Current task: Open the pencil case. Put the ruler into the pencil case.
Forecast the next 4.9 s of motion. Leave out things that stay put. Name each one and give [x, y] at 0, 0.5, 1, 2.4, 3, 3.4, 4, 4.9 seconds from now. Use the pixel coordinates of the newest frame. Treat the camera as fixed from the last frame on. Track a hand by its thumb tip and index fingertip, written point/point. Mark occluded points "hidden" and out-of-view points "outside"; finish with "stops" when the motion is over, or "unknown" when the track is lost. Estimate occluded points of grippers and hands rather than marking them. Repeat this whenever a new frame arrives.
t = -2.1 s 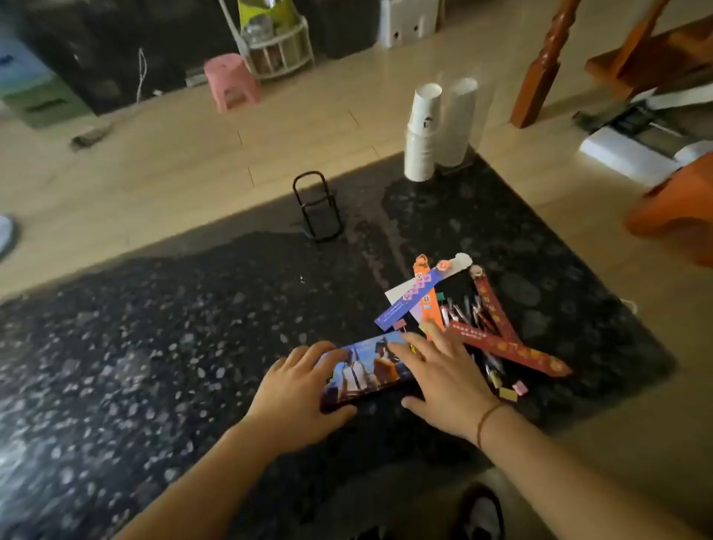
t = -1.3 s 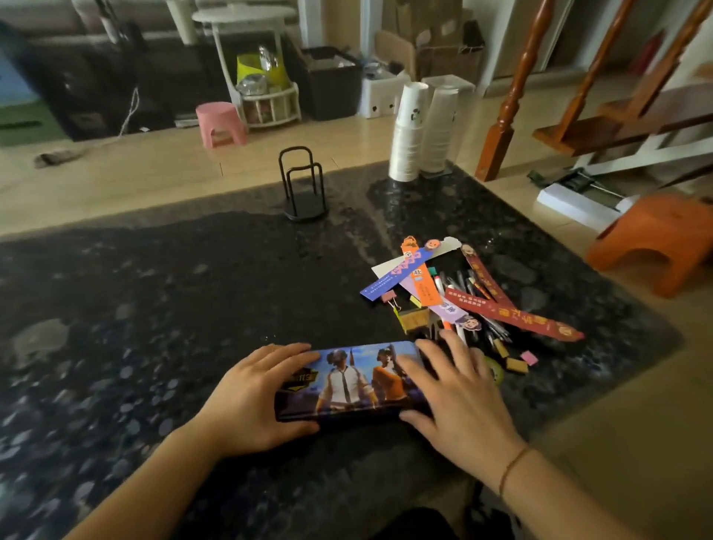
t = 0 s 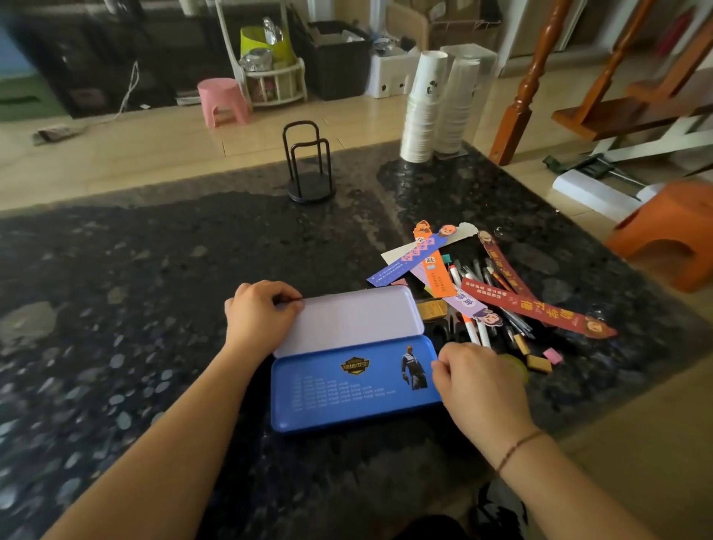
blue tin pencil case: [351, 346] [336, 339] [323, 331] [287, 322] stops
blue inner tray: [355, 383] [341, 379] [327, 375] [355, 416] stops
lilac bookmark ruler: [462, 302] [462, 302] [462, 302] [514, 319] [436, 339] [427, 331] [482, 312] [456, 300]
red bookmark ruler: [538, 310] [538, 310] [538, 310] [538, 310] [533, 309] [534, 300] [535, 309] [474, 316]
dark red bookmark ruler: [507, 268] [507, 268] [507, 268] [507, 268] [507, 268] [507, 268] [507, 268] [533, 288]
left hand: [298, 298]/[303, 297] [280, 305]/[285, 302] [265, 296]/[272, 294] [417, 272]/[412, 233] [445, 343]/[453, 326] [438, 312]/[445, 314] [498, 291]/[499, 311] [464, 320]/[476, 298]
right hand: [434, 352]/[445, 370] [422, 337]/[430, 335] [390, 352]/[398, 310] [593, 306]/[598, 348] [557, 307]/[539, 328] [546, 321]/[545, 306] [552, 311]/[565, 290] [561, 326]/[574, 324]

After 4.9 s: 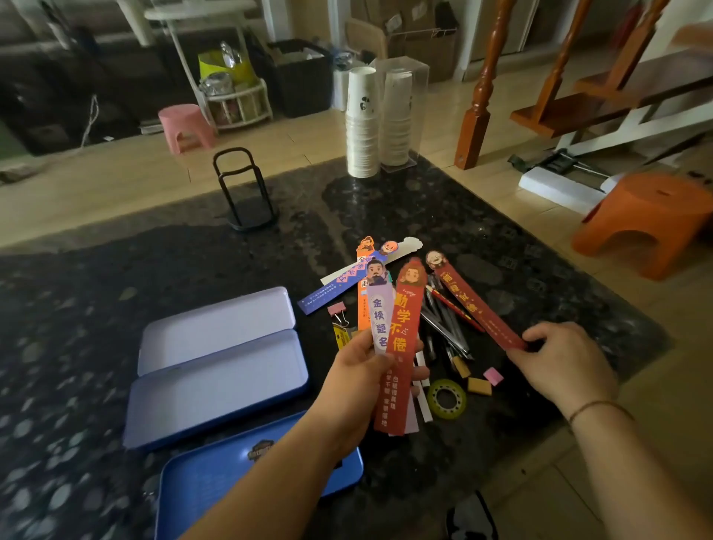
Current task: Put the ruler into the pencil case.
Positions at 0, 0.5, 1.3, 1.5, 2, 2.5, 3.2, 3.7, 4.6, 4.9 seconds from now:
lilac bookmark ruler: [381, 328] [389, 338] [362, 320] [332, 307] [283, 310] [313, 315] hidden hidden hidden hidden
red bookmark ruler: [402, 343] [413, 354] [392, 334] [365, 305] [331, 350] [339, 328] hidden hidden hidden hidden
dark red bookmark ruler: [475, 303] [480, 303] [413, 285] [344, 304] [312, 306] [333, 318] [261, 259] [292, 247] [330, 273] [402, 289]
orange bookmark ruler: [364, 285] [364, 285] [364, 285] [364, 285] [364, 285] [357, 332] [294, 321] [317, 315] hidden hidden
blue bookmark ruler: [342, 282] [342, 282] [342, 282] [342, 282] [342, 282] [342, 282] [353, 283] [418, 228] [339, 335] [378, 366]
green bookmark ruler with white back: [372, 261] [372, 261] [372, 261] [372, 261] [372, 261] [372, 261] [372, 261] [372, 261] [398, 254] [447, 307]
left hand: [391, 350]/[402, 324] [401, 356]/[405, 330] [383, 333]/[395, 316] [369, 323]/[373, 307] [325, 319]/[304, 301] [339, 333]/[345, 320] [297, 318]/[299, 300] [305, 305]/[324, 296] [338, 317]/[356, 311] [349, 303]/[420, 337]
right hand: [502, 341]/[518, 338] [504, 339]/[517, 334] [430, 337]/[444, 328] [373, 345]/[389, 348] [371, 354]/[363, 333] [359, 395]/[350, 381] [393, 255]/[423, 257] [441, 172]/[440, 174] [423, 243]/[415, 244] [484, 240]/[477, 246]

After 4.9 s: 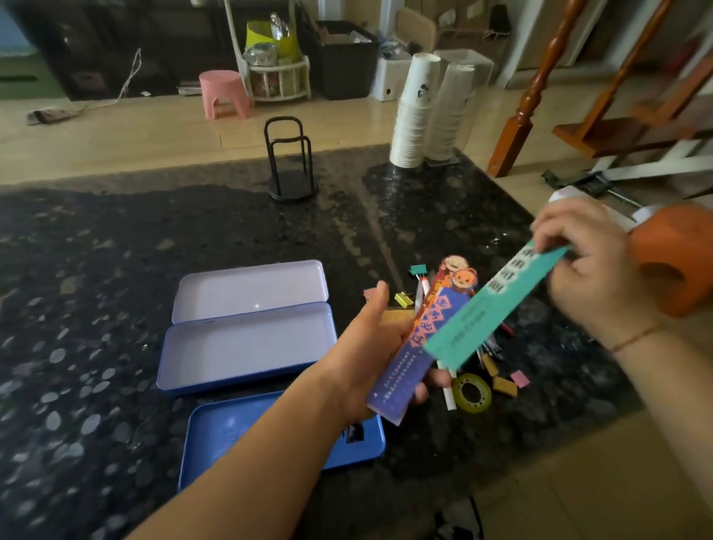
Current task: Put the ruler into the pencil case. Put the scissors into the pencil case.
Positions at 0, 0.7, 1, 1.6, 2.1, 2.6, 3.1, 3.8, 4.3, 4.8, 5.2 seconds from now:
green bookmark ruler with white back: [498, 299] [518, 447] [526, 455] [355, 413] [185, 369] [169, 350] [180, 350] [145, 365] stops
black-handled scissors: [415, 324] [415, 324] [415, 324] [415, 324] [415, 324] [415, 324] [415, 324] [415, 324] [415, 324] [420, 323] [379, 298]
left hand: [396, 282]/[459, 327] [505, 435]/[502, 430] [497, 430]/[490, 421] [351, 353]/[338, 392] [210, 330]/[210, 356] [202, 350]/[205, 314] [216, 354]/[217, 323] [203, 339]/[210, 314] [191, 345]/[216, 329] [186, 337]/[206, 327] [193, 342]/[213, 330]
right hand: [542, 240]/[534, 245] [530, 360]/[511, 389] [488, 377]/[494, 409] [421, 353]/[410, 344] [313, 365]/[311, 340] [281, 342]/[286, 328] [319, 324]/[327, 315] [399, 325]/[409, 337] [426, 310]/[449, 321] [407, 315]/[437, 327] [372, 296]/[381, 311]

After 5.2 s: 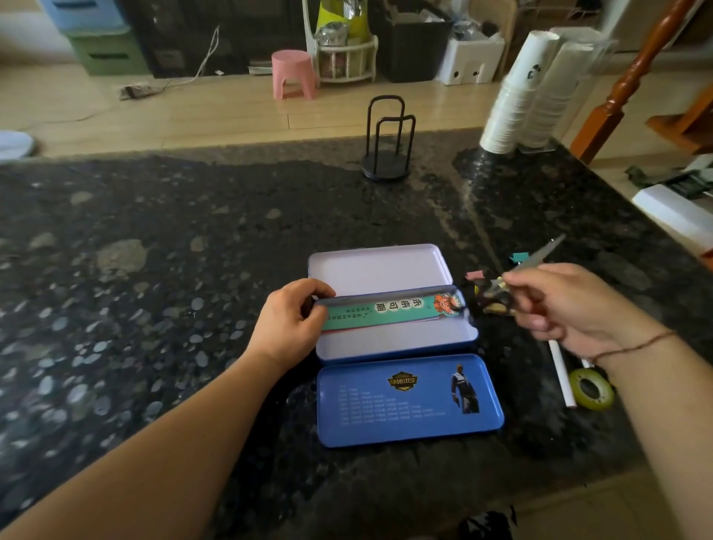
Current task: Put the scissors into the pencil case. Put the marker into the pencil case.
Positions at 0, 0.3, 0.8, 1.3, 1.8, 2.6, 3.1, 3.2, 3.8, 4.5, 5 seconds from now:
black-handled scissors: [507, 281] [376, 310] [365, 328] stops
white marker with pink band: [569, 308] [569, 308] [569, 308] [569, 308] [569, 308] [527, 273] [375, 299] stops
white marker with orange band: [560, 369] [560, 369] [560, 369] [560, 369] [560, 369] [560, 369] [560, 369] [560, 369] [560, 369] [554, 342] [549, 325]
left hand: [320, 305]/[333, 296] [327, 301]/[335, 296] [333, 322]/[339, 297] [334, 317]/[338, 299] [337, 317]/[338, 300] [327, 318]/[336, 291] [359, 335]/[348, 282] [358, 333]/[351, 284] [357, 326]/[353, 311] stops
right hand: [501, 278]/[512, 293] [377, 306]/[382, 314] [384, 307]/[386, 315] [376, 329]/[373, 315] [548, 284]/[543, 273] [528, 292]/[533, 296] [387, 304]/[394, 296] [383, 299]/[395, 285] [399, 314]/[391, 304] [445, 293]/[449, 297] [554, 342]/[570, 362]

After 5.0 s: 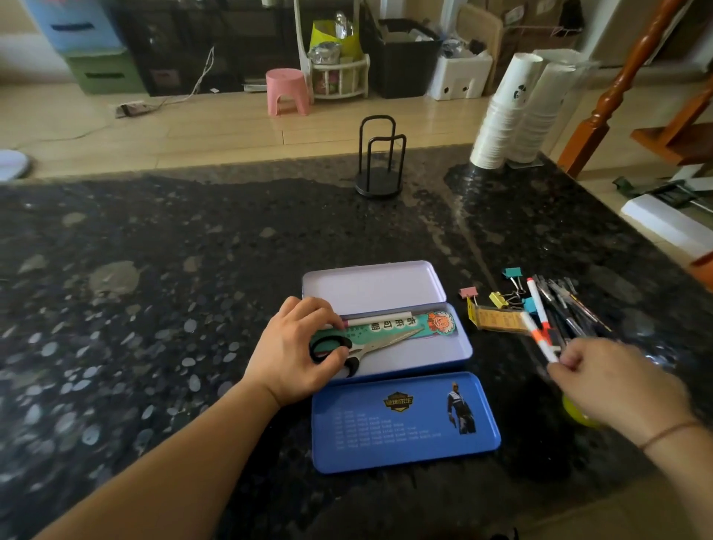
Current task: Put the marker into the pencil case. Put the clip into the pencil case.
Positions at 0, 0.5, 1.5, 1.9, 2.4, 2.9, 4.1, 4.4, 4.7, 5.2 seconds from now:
white marker with orange band: [543, 342] [380, 327] stops
white marker with red cap: [539, 308] [539, 308] [539, 308] [542, 311] [544, 315] [368, 321] [405, 332] stops
blue binder clip: [529, 304] [529, 304] [529, 304] [529, 304] [529, 304] [529, 304] [529, 304] [529, 304] [529, 304] [536, 318]
left hand: [346, 347]/[342, 328] [347, 347]/[348, 316] [348, 343]/[355, 326] [347, 344]/[353, 328] [348, 347]/[353, 334] [347, 348]/[351, 330] [351, 349]/[350, 303] [366, 376]/[360, 307] stops
right hand: [548, 359]/[564, 378] [390, 322]/[393, 320] [398, 345]/[384, 333] [528, 336]/[550, 331] [554, 327]/[567, 326] [382, 323]/[361, 308] [528, 297]/[524, 283] [606, 350]/[602, 345] [567, 347]/[563, 333] [538, 320]/[530, 305]

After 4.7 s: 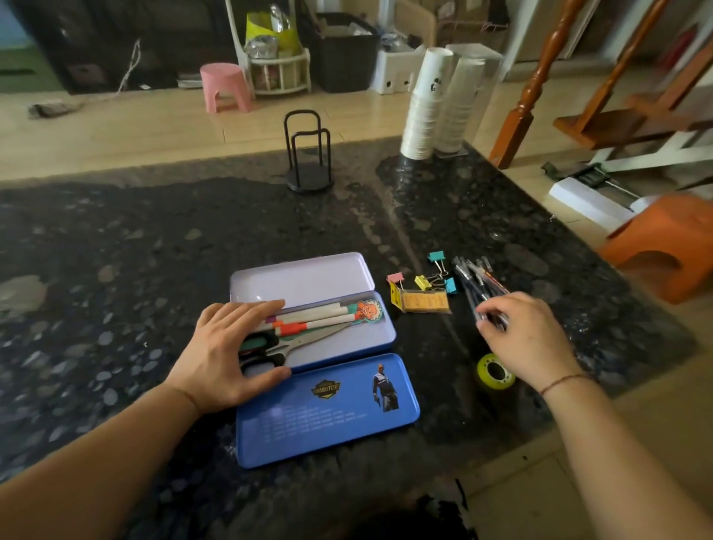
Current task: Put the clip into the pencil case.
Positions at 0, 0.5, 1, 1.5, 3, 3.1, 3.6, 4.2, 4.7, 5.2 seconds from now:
blue binder clip: [450, 285] [455, 296] [435, 278] [365, 304] stops
yellow binder clip: [423, 283] [423, 283] [423, 283] hidden [398, 288] [386, 310] [375, 322] [375, 323] [380, 330] [380, 330]
teal binder clip: [437, 256] [437, 256] [437, 256] [437, 256] [437, 256] [437, 256] [437, 256] [437, 256] [433, 257] [401, 285]
left hand: [290, 368]/[283, 301] [290, 366]/[285, 306] [271, 336]/[270, 305] [355, 323]/[353, 301] [356, 312]/[363, 297] [355, 311]/[362, 301] [361, 311]/[366, 307] [368, 315]/[365, 305] [356, 309]/[363, 294] [322, 288]/[347, 273]
right hand: [479, 320]/[477, 307] [455, 298]/[450, 284] [441, 285]/[435, 270] [379, 294]/[373, 291] [401, 295]/[390, 270] [390, 316]/[377, 301] [378, 324]/[376, 322] [369, 325]/[369, 317] [434, 262]/[423, 243] [402, 284]/[387, 268]

